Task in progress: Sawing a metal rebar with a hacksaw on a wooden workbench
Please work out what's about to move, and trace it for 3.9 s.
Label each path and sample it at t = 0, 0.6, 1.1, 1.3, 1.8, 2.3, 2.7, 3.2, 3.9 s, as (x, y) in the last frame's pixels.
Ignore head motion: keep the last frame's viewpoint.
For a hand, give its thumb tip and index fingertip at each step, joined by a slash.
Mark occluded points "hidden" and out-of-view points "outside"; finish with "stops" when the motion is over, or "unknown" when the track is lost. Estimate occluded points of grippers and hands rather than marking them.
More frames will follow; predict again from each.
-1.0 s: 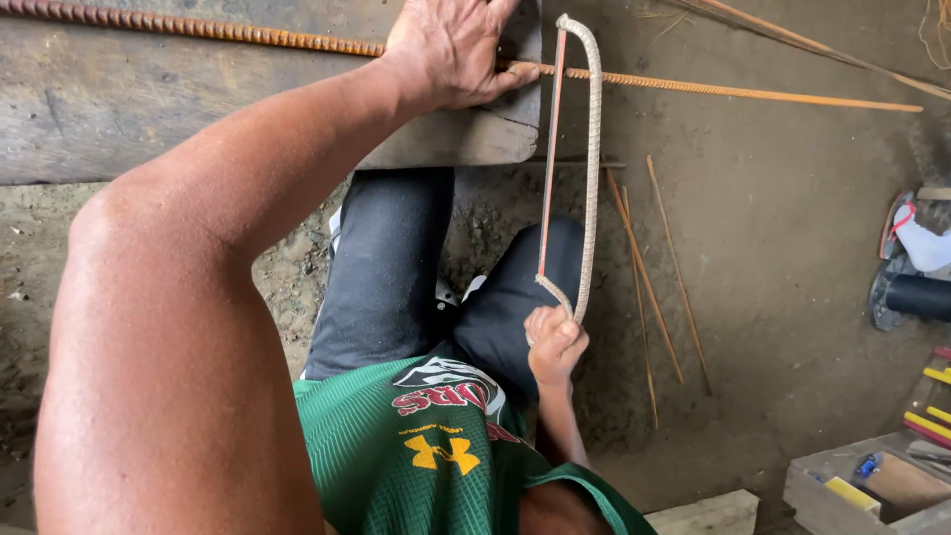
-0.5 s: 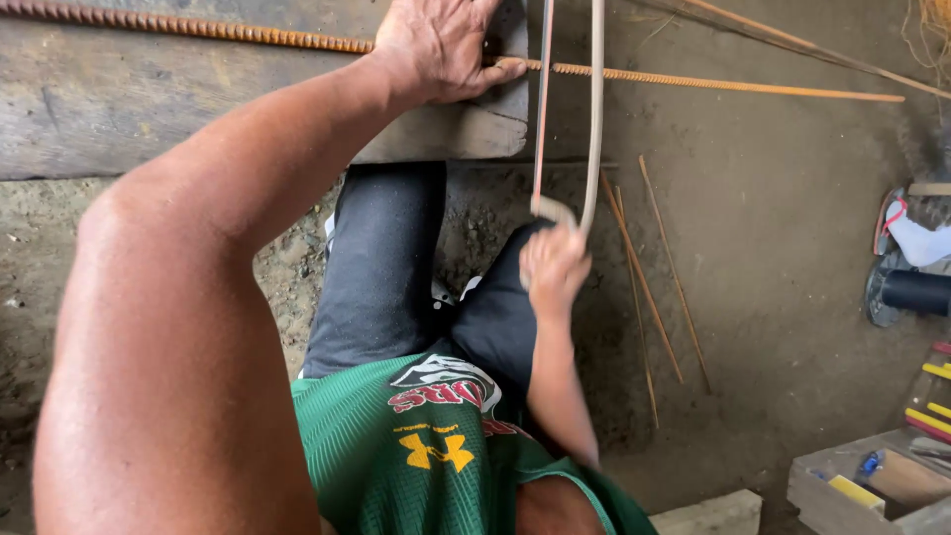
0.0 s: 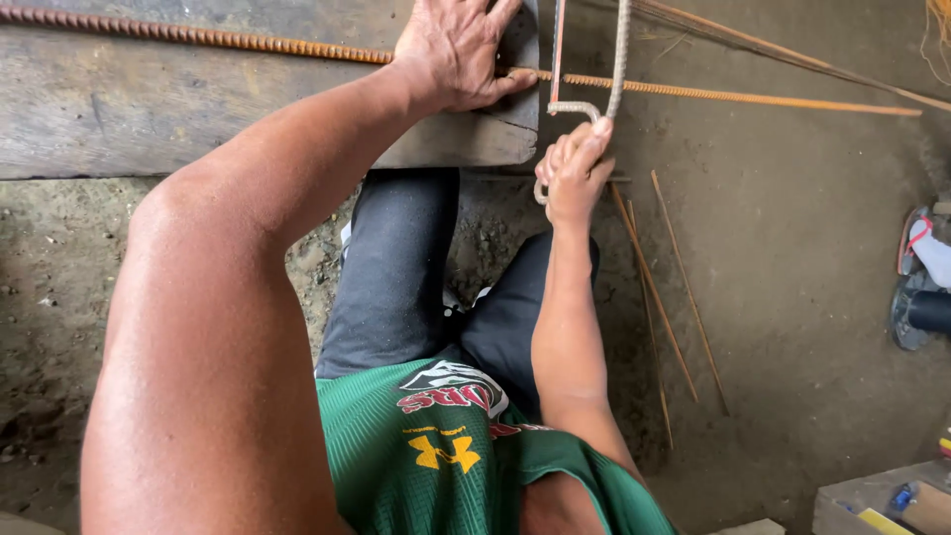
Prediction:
hacksaw with bent rebar frame: (587, 52) outside (579, 123) (574, 44) (575, 65) (562, 169) (569, 87) (558, 184) (555, 77)
right hand: (601, 147)/(568, 162) (609, 157)/(576, 166) (591, 273)/(562, 283) (581, 180)/(572, 173) (581, 234)/(559, 221) (557, 305)/(542, 329) (555, 219)/(534, 237) (553, 325)/(539, 351) (541, 218)/(533, 217)

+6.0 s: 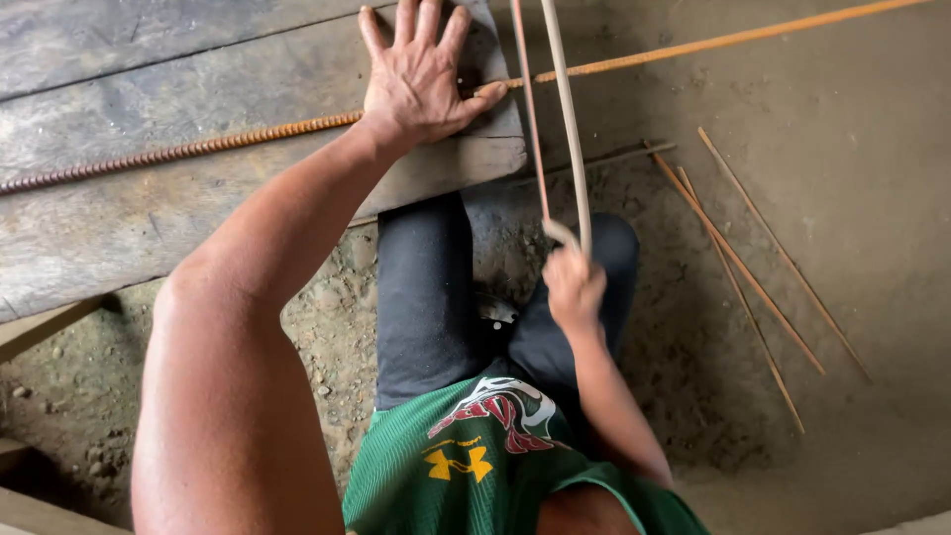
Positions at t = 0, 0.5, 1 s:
hacksaw with bent rebar frame: (553, 119) (543, 56) (551, 98)
right hand: (578, 254)/(557, 243) (562, 156)/(556, 172) (575, 223)/(561, 212)

